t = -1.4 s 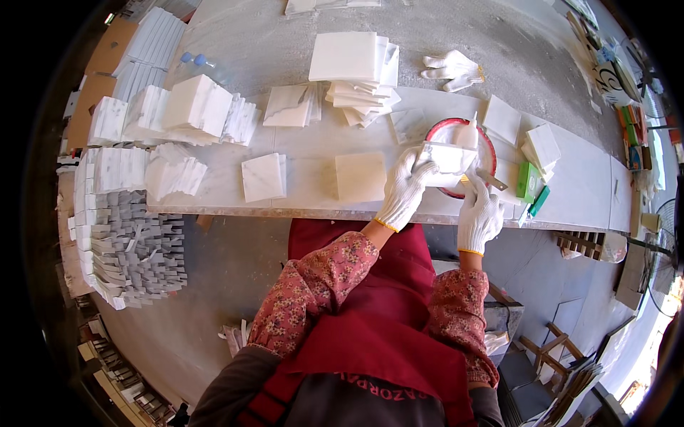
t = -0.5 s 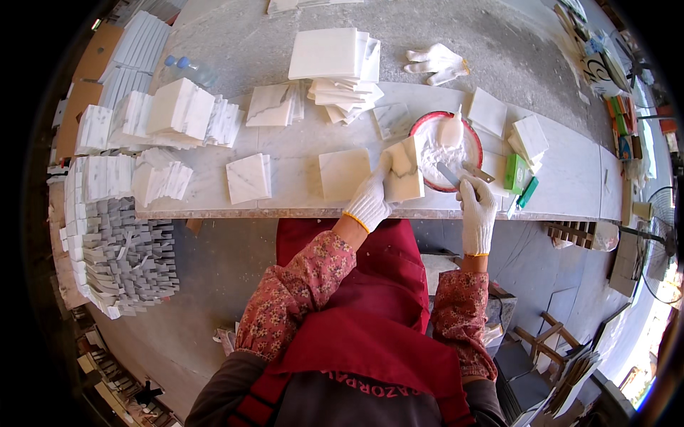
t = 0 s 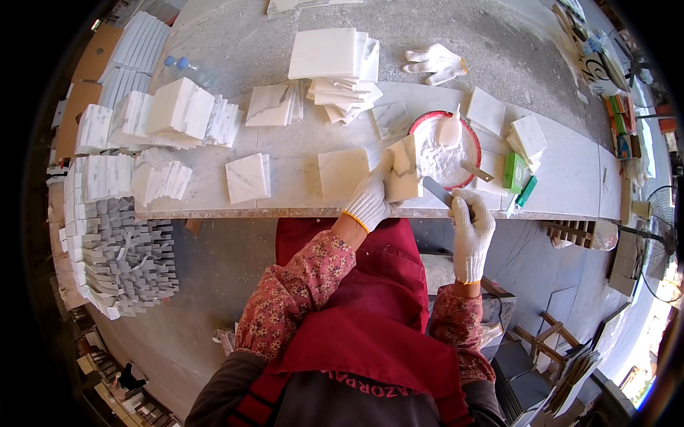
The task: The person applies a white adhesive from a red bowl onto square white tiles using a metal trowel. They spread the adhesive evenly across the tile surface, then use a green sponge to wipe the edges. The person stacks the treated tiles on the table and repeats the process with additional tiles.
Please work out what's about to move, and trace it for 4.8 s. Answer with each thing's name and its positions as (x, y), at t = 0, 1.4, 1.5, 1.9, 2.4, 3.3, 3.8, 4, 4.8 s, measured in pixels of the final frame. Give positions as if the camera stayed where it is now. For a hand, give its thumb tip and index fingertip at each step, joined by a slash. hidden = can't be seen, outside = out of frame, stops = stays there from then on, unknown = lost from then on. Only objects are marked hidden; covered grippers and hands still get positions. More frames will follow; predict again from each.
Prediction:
thin metal scraper blade: (438, 191) (452, 177) (452, 175) (447, 176) (446, 178) (441, 185) stops
small white squeeze bottle: (451, 130) (451, 130) (451, 130) (451, 130) (451, 154) (447, 210) (444, 218) stops
right hand: (460, 200)/(454, 196) (466, 187)/(463, 184) (466, 185)/(464, 182) (459, 153)/(467, 152) (454, 144)/(462, 144) (462, 213)/(462, 196) (460, 217)/(457, 203) stops

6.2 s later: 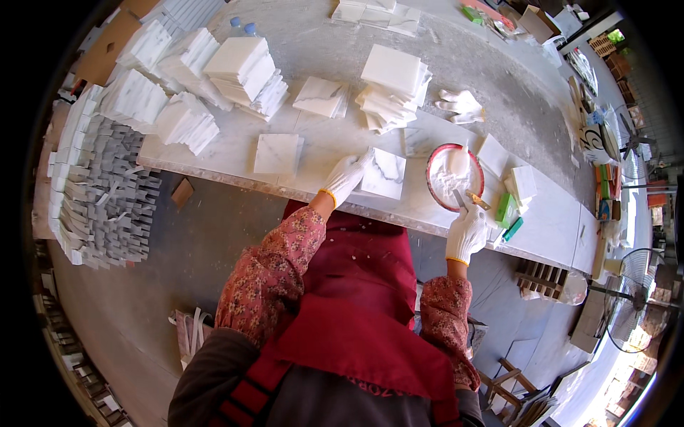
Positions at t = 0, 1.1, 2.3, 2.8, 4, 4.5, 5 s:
white marble tile with dark grey vein: (383, 174) (437, 164) (416, 148) (381, 180) stops
thin metal scraper blade: (461, 200) (463, 196) (451, 197) (453, 197) (400, 183) (403, 195) (397, 166)
left hand: (372, 159)/(371, 168) (439, 152)/(430, 158) (401, 135)/(403, 143) (369, 166)/(366, 173) (386, 202)/(380, 158) (389, 202)/(381, 158) (383, 203)/(380, 156)
right hand: (463, 208)/(466, 206) (472, 203)/(469, 196) (449, 209)/(441, 209) (452, 209)/(448, 212) (409, 197)/(407, 190) (411, 210)/(410, 203) (412, 177)/(409, 168)

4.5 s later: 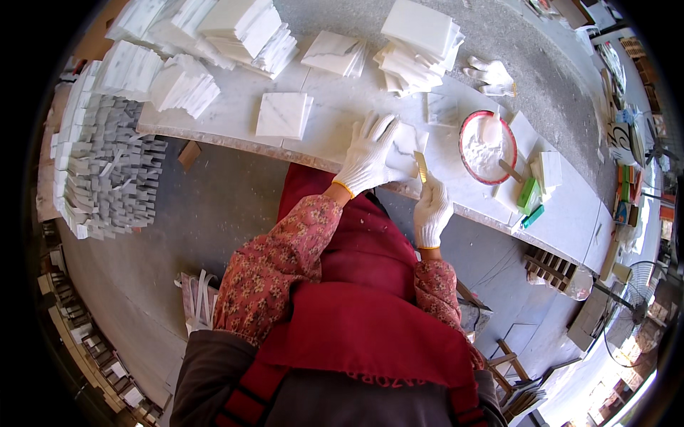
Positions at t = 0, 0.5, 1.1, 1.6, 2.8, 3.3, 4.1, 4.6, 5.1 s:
thin metal scraper blade: (421, 167) (417, 134) (413, 153) (425, 163) (389, 136) (455, 179) (443, 193) (429, 165) (396, 128)
left hand: (405, 173)/(400, 123) (398, 173)/(398, 121) (402, 171)/(398, 123) (402, 173)/(397, 121) (381, 168)/(384, 111) (399, 233)/(415, 193) (406, 155)/(415, 140) (385, 140)/(392, 129) (378, 134)/(385, 127)
right hand: (429, 183)/(427, 175) (432, 147)/(430, 138) (424, 168)/(423, 160) (433, 179)/(433, 169) (400, 172)/(395, 148) (450, 196)/(449, 188) (441, 208)/(435, 204) (447, 172)/(433, 174) (417, 136)/(412, 128)

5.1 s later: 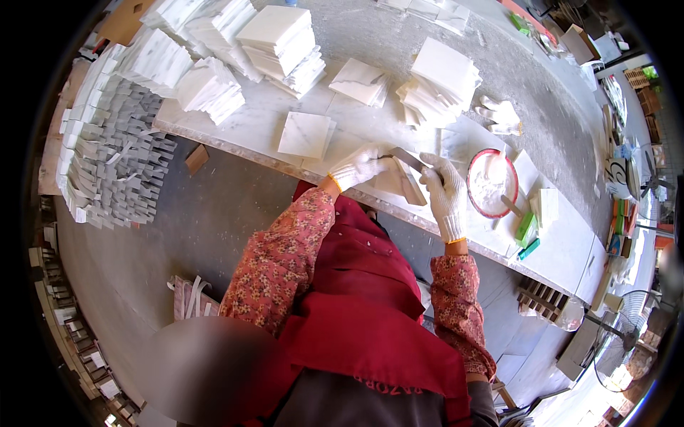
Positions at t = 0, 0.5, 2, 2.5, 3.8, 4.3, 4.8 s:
white marble tile with dark grey vein: (404, 179) (395, 176) (409, 171) (403, 177) (405, 174) (426, 180) (422, 196)
thin metal scraper blade: (409, 160) (392, 151) (399, 189) (487, 204) (489, 212) stops
green sponge block: (526, 228) (526, 228) (526, 228) (526, 228) (530, 224) (485, 226) (463, 211)
left hand: (393, 164)/(399, 158) (394, 165)/(396, 164) (394, 161)/(399, 157) (389, 176)/(393, 164) (392, 174)/(398, 160) (408, 175)/(415, 165) (413, 192)/(415, 189)
right hand: (431, 170)/(426, 162) (404, 164)/(410, 158) (423, 193)/(419, 188) (489, 209)/(501, 204) (522, 222)/(537, 225) (485, 233)/(512, 215) (438, 216)/(469, 201)

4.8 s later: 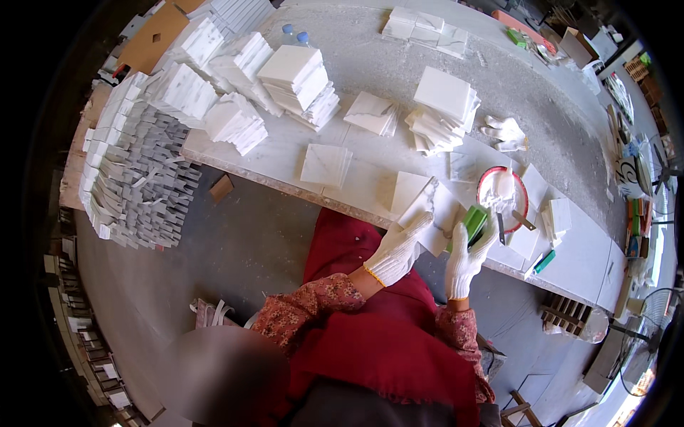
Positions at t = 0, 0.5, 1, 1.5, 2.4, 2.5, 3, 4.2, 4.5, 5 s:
white marble tile with dark grey vein: (433, 215) (422, 217) (416, 202) (415, 201) (400, 190) (399, 189) (412, 201) (416, 199) (401, 182) (409, 193)
green sponge block: (471, 226) (463, 229) (428, 241) (423, 242) (436, 218) (435, 222) (448, 223) (438, 227) (433, 245) (421, 239)
left hand: (425, 212)/(426, 209) (422, 215)/(425, 209) (416, 217)/(419, 209) (415, 213)/(419, 205) (384, 195)/(397, 185) (384, 197)/(399, 185) (409, 213)/(411, 192) (416, 211)/(418, 197) (395, 195)/(397, 191) (409, 209)/(412, 195)
right hand: (448, 233)/(477, 216) (446, 230)/(471, 213) (426, 240)/(450, 218) (422, 243)/(451, 222) (422, 227)/(445, 191) (418, 233)/(436, 198) (430, 233)/(465, 204) (421, 232)/(450, 207) (415, 254)/(446, 225) (406, 244)/(433, 220)

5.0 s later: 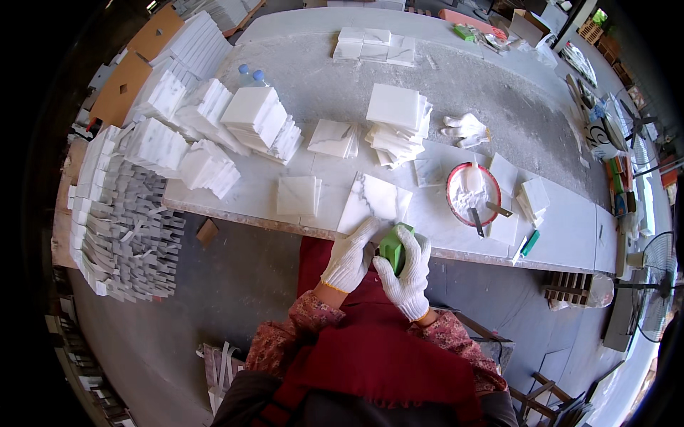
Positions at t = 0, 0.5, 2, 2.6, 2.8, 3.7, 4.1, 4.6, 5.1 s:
white marble tile with dark grey vein: (374, 208) (379, 216) (370, 210) (385, 215) (395, 218) (427, 213) (439, 208) (441, 211) (441, 214)
thin metal scraper blade: (477, 222) (477, 222) (477, 222) (477, 222) (477, 222) (482, 209) stops
green sponge block: (393, 249) (416, 230) (422, 239) (502, 243) (521, 233) (512, 218) stops
left hand: (377, 223)/(378, 210) (378, 228)/(376, 215) (360, 217)/(366, 209) (344, 207)/(371, 191) (351, 203)/(385, 194) (411, 202)/(417, 200) (427, 189)/(435, 194) (427, 193)/(437, 200) (429, 196)/(434, 203)
right hand: (381, 256)/(400, 229) (400, 234)/(425, 208) (414, 239)/(438, 208) (503, 230)/(516, 231) (517, 219)/(535, 221) (488, 219)/(487, 218) (486, 213)/(485, 211) (487, 222)/(484, 218) (489, 223)/(489, 217)

